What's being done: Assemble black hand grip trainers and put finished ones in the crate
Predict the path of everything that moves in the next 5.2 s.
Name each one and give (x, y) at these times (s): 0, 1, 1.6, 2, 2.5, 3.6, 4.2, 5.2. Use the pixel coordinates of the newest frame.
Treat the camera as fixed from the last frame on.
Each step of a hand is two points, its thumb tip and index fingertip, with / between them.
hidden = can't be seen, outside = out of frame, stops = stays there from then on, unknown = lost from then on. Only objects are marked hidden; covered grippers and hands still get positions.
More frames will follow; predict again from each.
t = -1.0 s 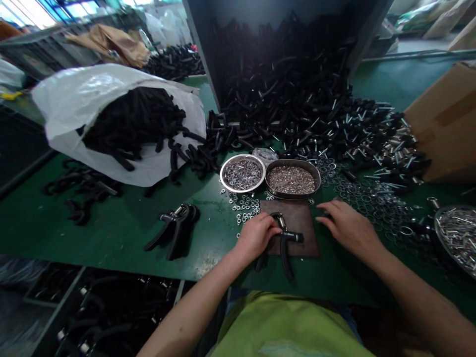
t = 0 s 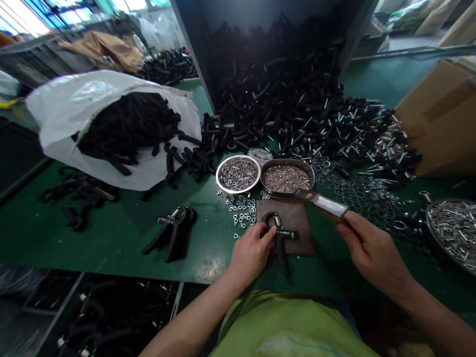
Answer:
wooden-handled hammer: (335, 214) hidden hidden hidden hidden (370, 233) (349, 217) (385, 240)
left hand: (270, 241)/(276, 227) (287, 255)/(284, 231) (257, 152)/(256, 153) (256, 152)/(254, 153) (257, 152)/(258, 152) (281, 229)/(281, 228) (282, 229)/(281, 226) (274, 240)/(267, 228)
right hand: (339, 226)/(326, 208) (266, 155)/(264, 158) (261, 155)/(261, 155) (258, 154)/(261, 153) (277, 151)/(273, 151) (291, 214)/(287, 209) (356, 225)/(352, 215) (354, 255)/(332, 235)

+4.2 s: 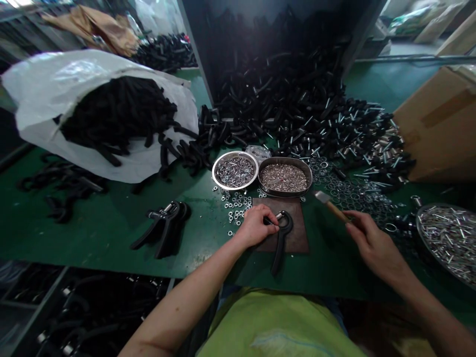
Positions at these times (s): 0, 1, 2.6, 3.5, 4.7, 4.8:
wooden-handled hammer: (344, 218) (380, 244) (350, 224) (382, 244) stops
black hand grip trainer: (277, 233) (273, 234) (152, 223) stops
black grip handle with slotted head: hidden hidden (206, 161) (219, 137) (223, 207) (227, 204)
left hand: (277, 228)/(276, 225) (269, 239)/(262, 227) (207, 164)/(211, 161) (230, 143)/(225, 137) (227, 209)/(233, 207) (227, 208)/(233, 205)
right hand: (351, 226)/(347, 216) (349, 257)/(328, 237) (353, 230)/(344, 221) (378, 138)/(376, 132) (361, 159)/(364, 163) (367, 160)/(368, 157)

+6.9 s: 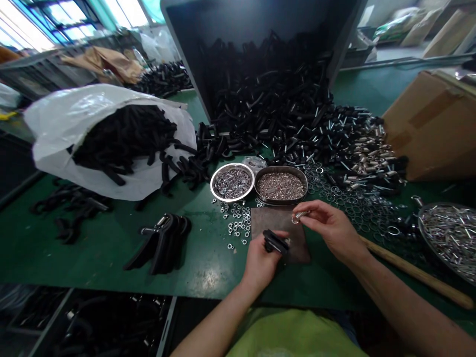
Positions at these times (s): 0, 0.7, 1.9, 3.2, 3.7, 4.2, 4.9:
silver coil spring: (299, 216) (290, 235) (294, 230) (294, 227) (284, 224) (285, 213) (282, 219)
left hand: (287, 244)/(286, 238) (285, 243)/(285, 239) (286, 241)/(285, 235) (303, 241)/(295, 238) (290, 241)/(285, 249) (276, 217)/(292, 236) (282, 228)/(286, 242)
right hand: (301, 219)/(298, 212) (291, 239)/(287, 227) (295, 230)/(294, 222) (292, 228)/(289, 226) (312, 196)/(311, 196) (289, 227)/(289, 230) (329, 178)/(328, 177)

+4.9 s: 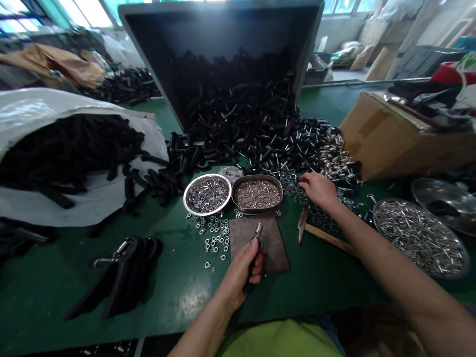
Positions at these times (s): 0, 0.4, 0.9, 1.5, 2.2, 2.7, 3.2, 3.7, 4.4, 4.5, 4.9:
black grip handle with slotted head: (252, 266) (246, 259) (248, 261) (242, 262) (233, 259) (234, 243) (243, 252) stops
silver coil spring: (258, 230) (241, 223) (235, 227) (232, 229) (228, 227) (244, 220) (255, 239) stops
adjustment screw with black knob: hidden (313, 181) (256, 242) (252, 248) (245, 245) (243, 241) (248, 256) stops
left hand: (257, 239)/(264, 253) (239, 229)/(251, 243) (240, 236)/(246, 238) (238, 240)/(241, 242) (232, 238)/(234, 242) (251, 249)/(232, 232) (256, 265)/(242, 241) (253, 261)/(242, 242) (257, 264)/(245, 236) stops
right hand: (300, 184)/(300, 183) (311, 185)/(313, 182) (268, 245)/(256, 243) (251, 237)/(247, 239) (248, 250)/(244, 237) (241, 236)/(247, 250) (204, 203)/(197, 203) (236, 223)/(236, 228) (239, 212)/(240, 216) (237, 183)/(236, 185) (224, 177)/(226, 176)

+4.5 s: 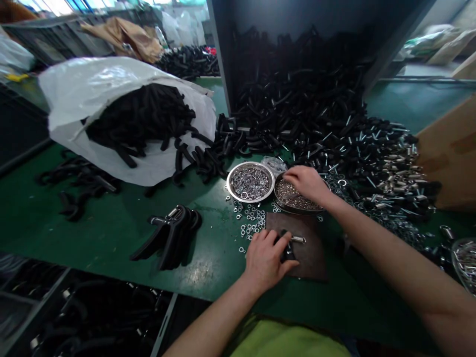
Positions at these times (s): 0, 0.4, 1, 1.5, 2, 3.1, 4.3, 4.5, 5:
wooden-handled hammer: (415, 287) (415, 287) (415, 287) (415, 287) (415, 287) (368, 248) (423, 290) stops
black grip handle with slotted head: (285, 248) (285, 248) (271, 235) (281, 255) (285, 248) (285, 248) (314, 268) (314, 266) (314, 287)
black hooked grip handle: hidden hidden hidden hidden hidden hidden (214, 158) (214, 153) (269, 245)
silver coil spring: (298, 239) (298, 239) (291, 228) (286, 221) (297, 233) (301, 237) (314, 231) (315, 231) (313, 238)
adjustment screw with black knob: (289, 253) (290, 253) (283, 243) (277, 233) (292, 252) (292, 254) hidden hidden (342, 269)
left hand: (299, 264)/(291, 235) (296, 266)/(289, 233) (286, 236)/(276, 222) (272, 226)/(285, 235) (300, 264)/(292, 232) (294, 266)/(285, 239) (218, 163)/(224, 165) (216, 162)/(220, 163) (302, 267)/(280, 235)
right hand: (286, 178)/(282, 179) (267, 168)/(268, 167) (294, 170)/(287, 170) (296, 237)/(296, 240) (299, 240)/(298, 245) (353, 256)/(335, 238) (308, 244)/(304, 243) (308, 243)/(306, 242) (317, 253)/(308, 254)

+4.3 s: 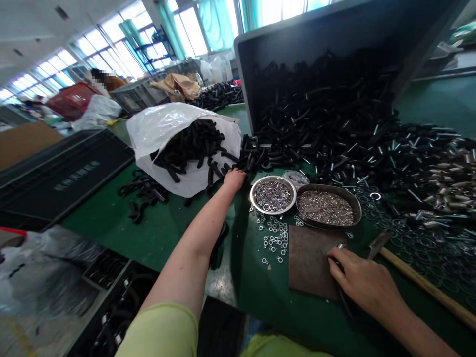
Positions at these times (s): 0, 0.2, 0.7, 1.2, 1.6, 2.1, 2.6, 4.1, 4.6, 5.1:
wooden-handled hammer: (424, 284) (424, 284) (424, 284) (424, 284) (424, 284) (424, 284) (424, 284) (424, 284) (470, 320) (423, 310)
black grip handle with slotted head: (342, 289) (342, 286) (337, 302) (342, 314) (332, 294) (333, 310) (326, 302) stops
black hooked grip handle: (239, 173) (239, 169) (290, 255) (309, 267) (303, 262) (308, 280) (301, 276) (301, 276) (309, 258) (307, 257)
silver coil spring: (341, 247) (342, 247) (334, 251) (335, 257) (323, 253) (326, 271) (318, 257) stops
adjustment screw with black knob: hidden hidden (368, 285) (366, 294) (348, 280) (344, 280) (340, 280) hidden (342, 281) (343, 282)
left hand: (242, 177)/(248, 179) (241, 176)/(245, 177) (323, 279)/(302, 246) (352, 300)/(320, 258) (332, 287)/(300, 231) (336, 310)/(315, 254) (282, 212)/(282, 211) (306, 260)/(302, 262) (320, 272)/(315, 275) (321, 275)/(316, 271)
right hand: (334, 260)/(330, 260) (334, 259)/(332, 259) (339, 266)/(331, 267) (338, 275)/(330, 275) (337, 261)/(324, 265) (320, 271)/(321, 276) (298, 208)/(297, 210) (316, 247)/(316, 250) (406, 274)/(420, 276) (364, 275)/(346, 256)

